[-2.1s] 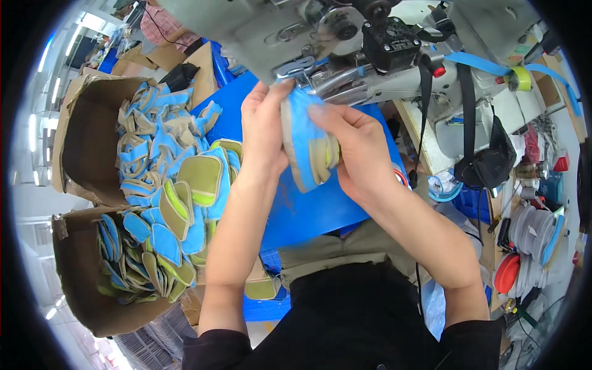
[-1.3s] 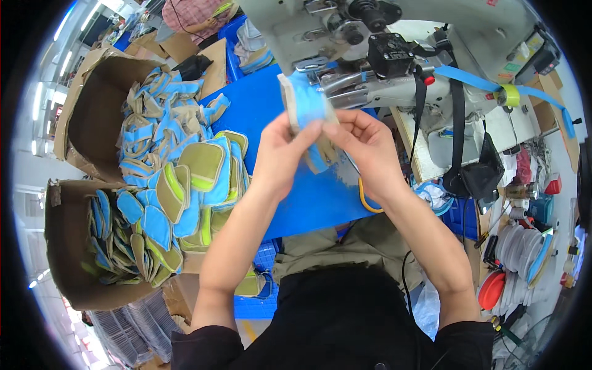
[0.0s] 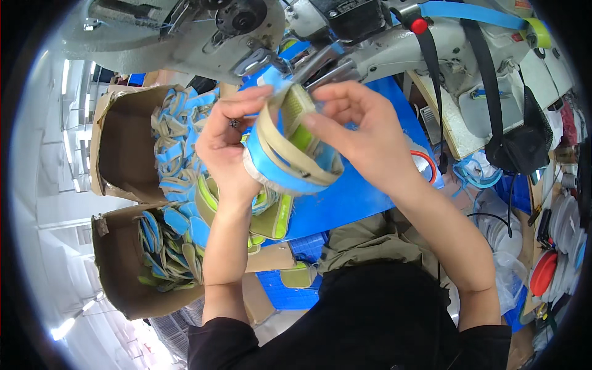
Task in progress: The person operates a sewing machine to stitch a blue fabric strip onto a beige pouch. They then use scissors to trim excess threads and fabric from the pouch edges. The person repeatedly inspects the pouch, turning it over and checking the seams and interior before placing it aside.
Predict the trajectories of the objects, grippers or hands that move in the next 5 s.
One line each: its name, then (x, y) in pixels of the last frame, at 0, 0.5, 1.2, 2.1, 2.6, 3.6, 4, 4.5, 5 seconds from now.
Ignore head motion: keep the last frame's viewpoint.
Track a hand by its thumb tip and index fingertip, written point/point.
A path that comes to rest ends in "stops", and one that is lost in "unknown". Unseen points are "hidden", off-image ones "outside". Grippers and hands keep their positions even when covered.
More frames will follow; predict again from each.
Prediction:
blue and beige fabric pouch: (290, 139) (293, 142) (304, 130) (290, 130) (301, 129) (293, 116) (289, 122) (294, 120) (297, 127)
left hand: (279, 114)/(264, 103) (290, 121)/(275, 107) (304, 135)/(300, 122) (289, 108)/(270, 95) (293, 124)/(295, 99) (290, 162)/(281, 135) (274, 99)/(290, 92) (298, 103)/(298, 89) (300, 101)/(293, 87)
right hand: (312, 113)/(318, 105) (307, 131)/(306, 122) (325, 132)/(320, 127) (305, 121)/(302, 110) (315, 125)/(311, 115) (323, 116)/(325, 104) (311, 117)/(313, 103) (318, 118)/(315, 104) (314, 116)/(311, 97)

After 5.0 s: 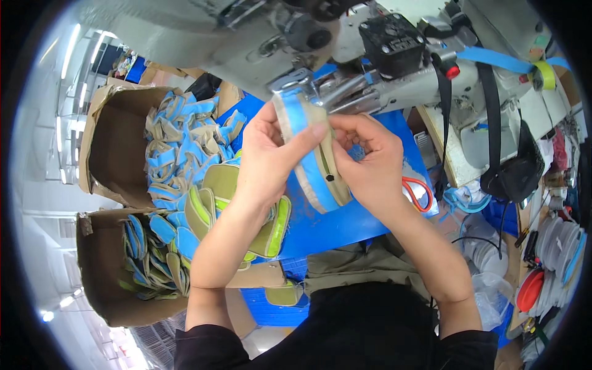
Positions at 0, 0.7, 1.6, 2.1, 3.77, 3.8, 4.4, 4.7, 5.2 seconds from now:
blue and beige fabric pouch: (313, 150) (314, 154) (322, 160) (317, 157) (313, 161) (314, 161) (323, 158) (322, 153) (319, 144)
left hand: (319, 124)/(312, 109) (321, 125)/(310, 104) (328, 119)/(307, 92) (294, 141)/(336, 134) (303, 135)/(314, 129) (302, 134)/(314, 129) (326, 134)/(326, 125) (329, 131)/(327, 123) (322, 112)/(318, 103)
right hand: (329, 141)/(329, 121) (334, 152)/(330, 126) (344, 157)/(334, 133) (349, 175)/(352, 164) (334, 152)/(327, 136) (331, 151)/(323, 135) (350, 167)/(339, 155) (354, 169)/(342, 155) (344, 153)/(336, 138)

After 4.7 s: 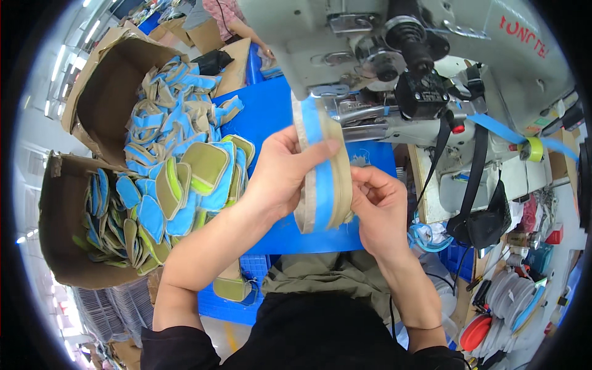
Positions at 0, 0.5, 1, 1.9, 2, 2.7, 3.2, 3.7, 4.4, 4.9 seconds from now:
blue and beige fabric pouch: (322, 162) (321, 152) (319, 151) (320, 141) (319, 142) (317, 138) (316, 136) (311, 131) (318, 143) (312, 135)
left hand: (336, 144)/(333, 136) (335, 126)/(331, 116) (333, 150)/(334, 139) (334, 126)/(332, 119) (333, 125)/(331, 116) (332, 141)/(331, 132) (332, 125)/(331, 119) (328, 142)/(327, 128) (328, 130)/(328, 115) (317, 128)/(321, 118)
right hand: (346, 184)/(339, 168) (342, 167)/(338, 152) (340, 179)/(337, 160) (339, 161)/(337, 142) (339, 156)/(336, 139) (335, 158)/(337, 145) (334, 151)/(339, 137) (330, 159)/(337, 137) (332, 156)/(336, 134) (328, 158)/(331, 138)

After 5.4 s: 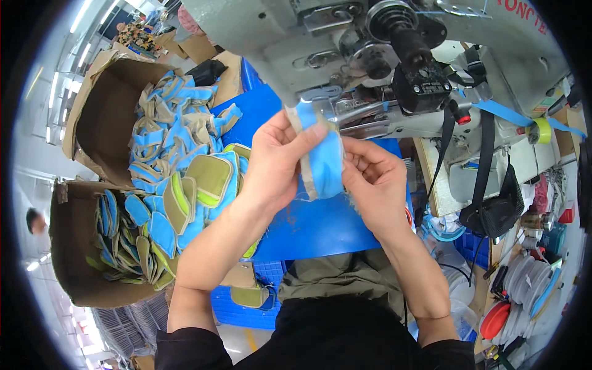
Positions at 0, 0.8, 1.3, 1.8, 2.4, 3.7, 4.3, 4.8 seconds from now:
left hand: (320, 128)/(318, 114) (327, 131)/(318, 108) (332, 125)/(321, 105) (339, 130)/(321, 104) (286, 124)/(314, 128) (311, 141)/(319, 133) (331, 154)/(323, 132) (321, 144)/(317, 127)
right hand: (338, 165)/(333, 141) (337, 166)/(334, 144) (339, 165)/(337, 141) (343, 159)/(341, 137) (338, 169)/(339, 149) (334, 159)/(340, 145) (340, 161)/(340, 151) (333, 150)/(334, 137)

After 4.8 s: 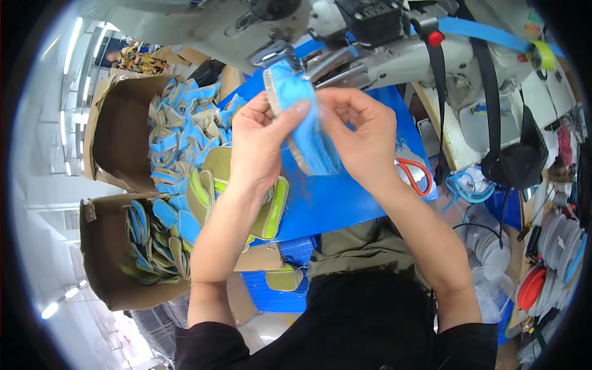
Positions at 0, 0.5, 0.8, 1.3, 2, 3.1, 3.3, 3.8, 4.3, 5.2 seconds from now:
blue and beige fabric pouch: (301, 118) (300, 116) (308, 122) (315, 132) (316, 140) (316, 132) (312, 131) (307, 115) (294, 87) (286, 101)
left hand: (304, 107)/(300, 93) (310, 105)/(300, 89) (317, 102)/(310, 85) (299, 92)/(295, 83) (315, 107)/(295, 82) (316, 110)/(302, 95) (322, 109)/(311, 96) (324, 103)/(313, 85) (313, 84)/(304, 70) (284, 110)/(290, 99)
right hand: (320, 111)/(318, 99) (319, 119)/(319, 98) (324, 118)/(323, 98) (322, 126)/(326, 105) (326, 126)/(318, 112) (329, 137)/(325, 116) (333, 146)/(327, 124) (335, 135)/(328, 114) (395, 87)/(394, 59) unknown

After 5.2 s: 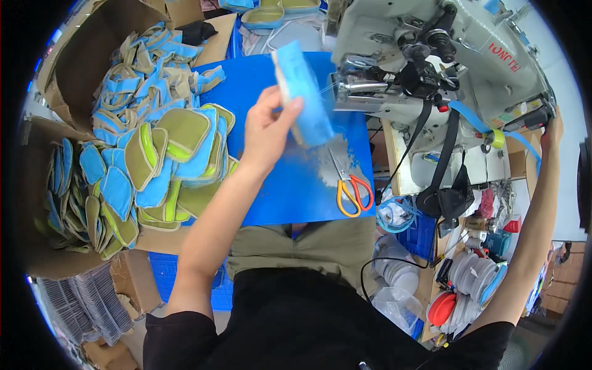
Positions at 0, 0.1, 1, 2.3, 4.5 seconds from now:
blue and beige fabric pouch: (303, 94) (279, 109) (285, 162) (277, 199) (277, 209)
scissors with red and yellow handles: (346, 183) (346, 183) (320, 183) (340, 186) (340, 186)
left hand: (301, 101)/(304, 95) (280, 121)/(283, 112) (254, 138)/(272, 137) (298, 216)/(303, 196) (244, 185)/(242, 181)
right hand: (556, 105)/(549, 102) (557, 119)/(551, 113) (311, 204)/(324, 170) (315, 176)/(313, 165) (335, 196)/(350, 170)

